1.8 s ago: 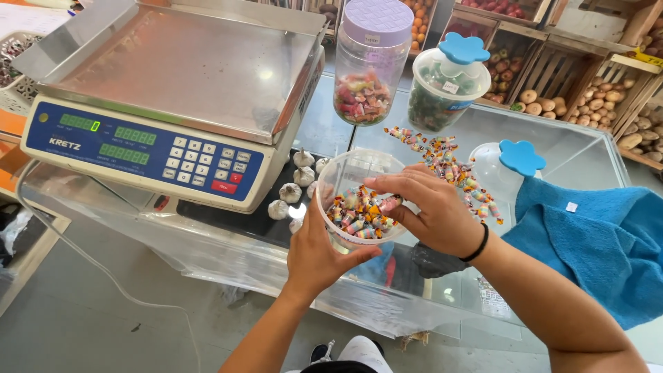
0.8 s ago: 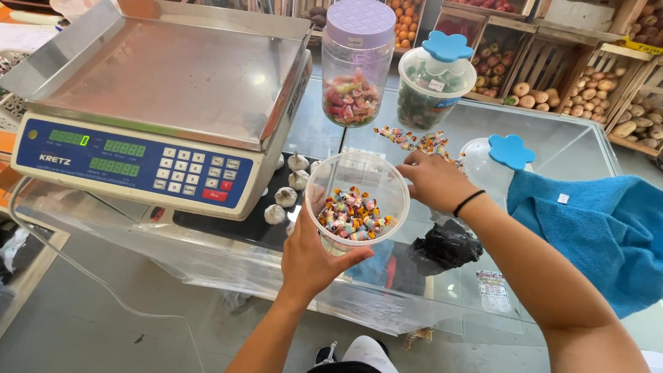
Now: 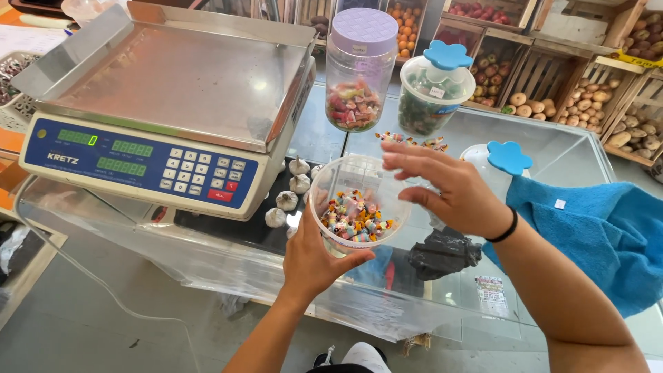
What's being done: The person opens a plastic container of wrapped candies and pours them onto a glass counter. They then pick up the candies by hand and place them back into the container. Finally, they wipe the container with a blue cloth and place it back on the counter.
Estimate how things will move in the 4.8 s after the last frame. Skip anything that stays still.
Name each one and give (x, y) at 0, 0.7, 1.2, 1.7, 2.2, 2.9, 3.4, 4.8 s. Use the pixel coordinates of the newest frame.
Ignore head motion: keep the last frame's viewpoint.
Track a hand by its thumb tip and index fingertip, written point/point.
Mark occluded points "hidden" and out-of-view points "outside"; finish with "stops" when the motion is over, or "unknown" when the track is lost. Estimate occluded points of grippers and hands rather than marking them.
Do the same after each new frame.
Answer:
clear plastic tub of striped candies: (358, 206) (349, 209) (350, 208) (357, 213) (355, 213) (355, 212) (355, 212) (364, 223)
left hand: (376, 256)/(315, 191) (369, 257)/(310, 192) (367, 259)/(310, 193) (366, 267)/(314, 194) (368, 267)/(314, 196) (370, 266)/(315, 196) (371, 265)/(319, 196) (369, 282)/(325, 203)
right hand: (392, 191)/(378, 160) (433, 183)/(422, 176) (423, 154)/(421, 151) (425, 184)/(419, 163) (434, 199)/(429, 190) (440, 174)/(426, 161) (479, 209)/(467, 194) (430, 171)/(424, 160)

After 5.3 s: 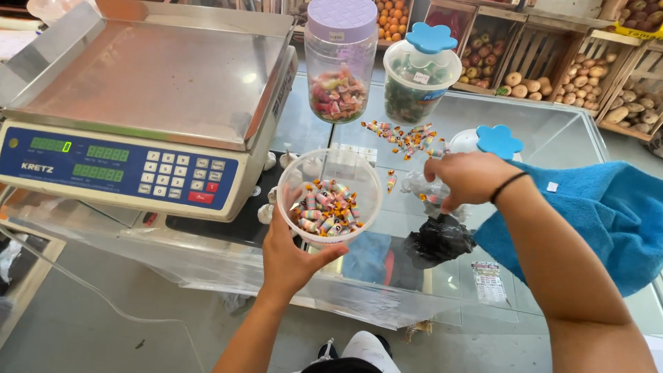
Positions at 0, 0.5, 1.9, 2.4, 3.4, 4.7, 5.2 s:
clear plastic tub of striped candies: (328, 200) (313, 203) (442, 241) (446, 239) (442, 231) (436, 234) (451, 261)
left hand: (345, 249)/(286, 187) (335, 255)/(280, 191) (427, 286)/(416, 204) (430, 290)/(417, 200) (423, 285)/(410, 192) (422, 280)/(406, 192) (416, 304)/(429, 215)
right hand: (444, 212)/(434, 179) (435, 172)/(430, 164) (478, 151)/(463, 137) (438, 184)/(426, 179) (446, 153)/(436, 133) (481, 213)/(436, 226) (437, 137)/(425, 125)

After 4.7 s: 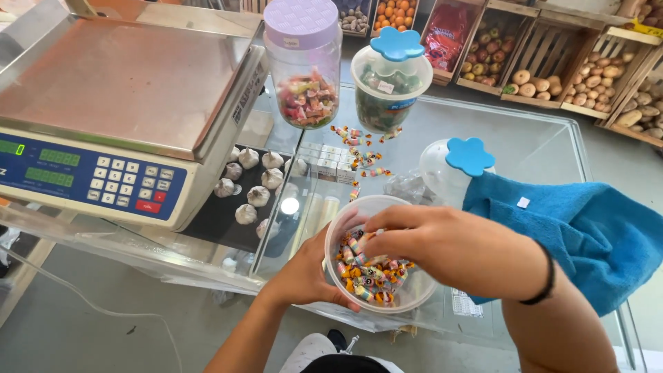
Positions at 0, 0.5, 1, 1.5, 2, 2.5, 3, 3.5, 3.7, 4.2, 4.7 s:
clear plastic tub of striped candies: (379, 259) (384, 293) (386, 299) (385, 295) (386, 296) (375, 262) (368, 248) (376, 245) (380, 244) (379, 232) (377, 234)
left hand: (357, 309)/(356, 212) (339, 338)/(371, 240) (340, 343)/(374, 243) (336, 341)/(369, 238) (339, 340)/(374, 246) (354, 309)/(339, 217) (358, 299)/(345, 251) (360, 284)/(346, 247) (363, 287)/(347, 252) (355, 266)/(338, 242) (353, 268)/(331, 215)
right hand: (420, 243)/(369, 256) (394, 153)/(382, 139) (379, 182)/(371, 180) (416, 239)/(398, 236) (394, 178)/(380, 163) (359, 226)/(337, 216) (358, 198)/(363, 198) (361, 195)/(362, 193) (361, 191)/(360, 190) (356, 180)/(355, 174) (355, 180)/(352, 173)

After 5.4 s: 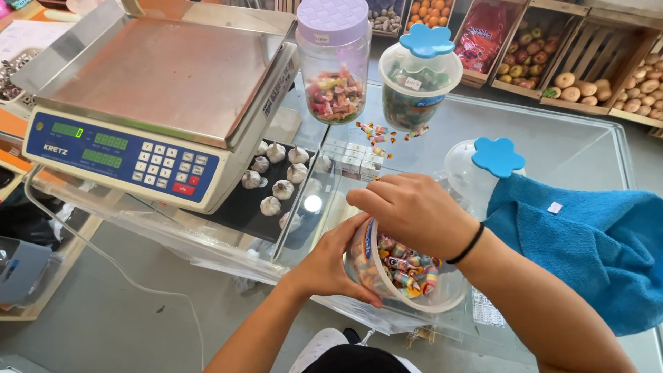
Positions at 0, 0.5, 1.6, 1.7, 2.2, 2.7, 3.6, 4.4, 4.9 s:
clear plastic tub of striped candies: (406, 261) (405, 253) (389, 270) (388, 262) (385, 239) (371, 235) stops
bunch of striped wrapped candies: (380, 136) (380, 136) (380, 136) (380, 136) (380, 136) (384, 141) (365, 244) stops
left hand: (377, 305)/(374, 213) (377, 302)/(369, 211) (360, 322)/(368, 232) (362, 317)/(365, 227) (377, 300)/(351, 218) (366, 293)/(338, 212) (363, 289)/(338, 212) (363, 291)/(341, 214) (363, 291)/(335, 211)
right hand: (379, 201)/(362, 205) (371, 223)/(354, 188) (381, 182)/(382, 176) (387, 171)/(388, 165) (425, 134)/(416, 120) (377, 154)/(377, 152) (359, 164)/(351, 134) (420, 153)/(406, 142) (421, 151)/(416, 150)

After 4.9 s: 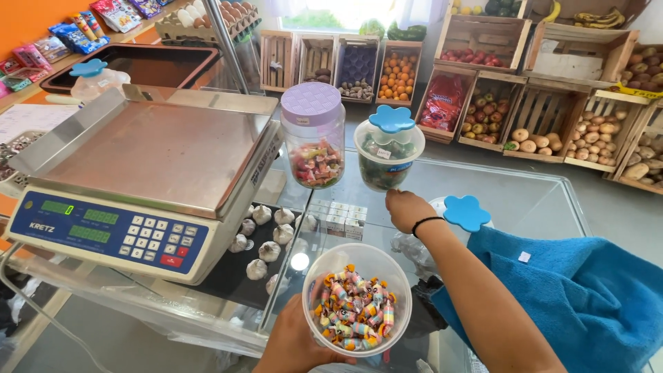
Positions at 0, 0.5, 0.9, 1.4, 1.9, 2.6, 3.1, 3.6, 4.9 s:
clear plastic tub of striped candies: (355, 300) (355, 302) (354, 300) (353, 300) (360, 304) (321, 248) (308, 246) stops
clear domed lid with blue flower knob: (461, 221) (461, 221) (461, 221) (461, 221) (461, 221) (461, 221) (450, 343) (479, 369) hidden
blue cloth: (559, 293) (559, 293) (559, 293) (559, 293) (559, 293) (559, 293) (559, 293) (559, 293) (473, 325)
bunch of striped wrapped candies: (351, 308) (353, 310) (352, 310) (350, 309) (354, 312) (321, 253) (311, 253) stops
left hand: (355, 362)/(323, 276) (357, 365)/(325, 276) (358, 362)/(327, 278) (356, 358)/(325, 279) (352, 366)/(329, 281) (339, 296)/(290, 254) (382, 353)/(368, 298) (435, 336)/(432, 351) outside
right hand: (400, 211)/(395, 210) (363, 234)/(361, 235) (353, 227)/(350, 226) (394, 214)/(388, 216) (382, 247)/(369, 233) (449, 235)/(458, 189) outside/(457, 342) (531, 365)/(560, 296) outside/(503, 349)

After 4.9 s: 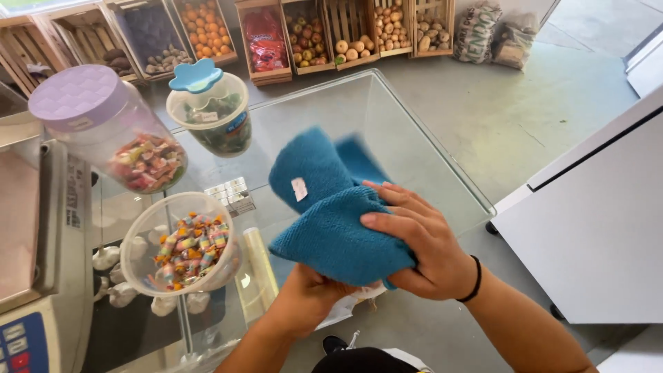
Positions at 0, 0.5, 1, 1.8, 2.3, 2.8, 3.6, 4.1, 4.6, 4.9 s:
clear domed lid with blue flower knob: hidden (304, 236) (355, 288) (300, 219) (337, 249) (353, 246) (354, 300) (331, 303) (321, 293) (281, 301)
blue cloth: (337, 218) (412, 183) (377, 207) (405, 226) (401, 198) (434, 207) (436, 228) (420, 226) (421, 215) (422, 209)
left hand: (372, 286)/(370, 259) (314, 270)/(306, 221) (355, 326)/(376, 279) (296, 244)/(302, 200) (345, 273)/(331, 214) (353, 277)/(335, 232) (357, 309)/(366, 270) (340, 314)/(341, 269) (308, 283)/(329, 227) (272, 289)/(299, 241)
right hand: (382, 260)/(366, 221) (460, 234)/(476, 197) (422, 222)/(425, 198) (426, 273)/(444, 237) (393, 249)/(425, 202) (427, 246)/(427, 210) (424, 295)/(398, 268) (426, 273)/(428, 237) unknown

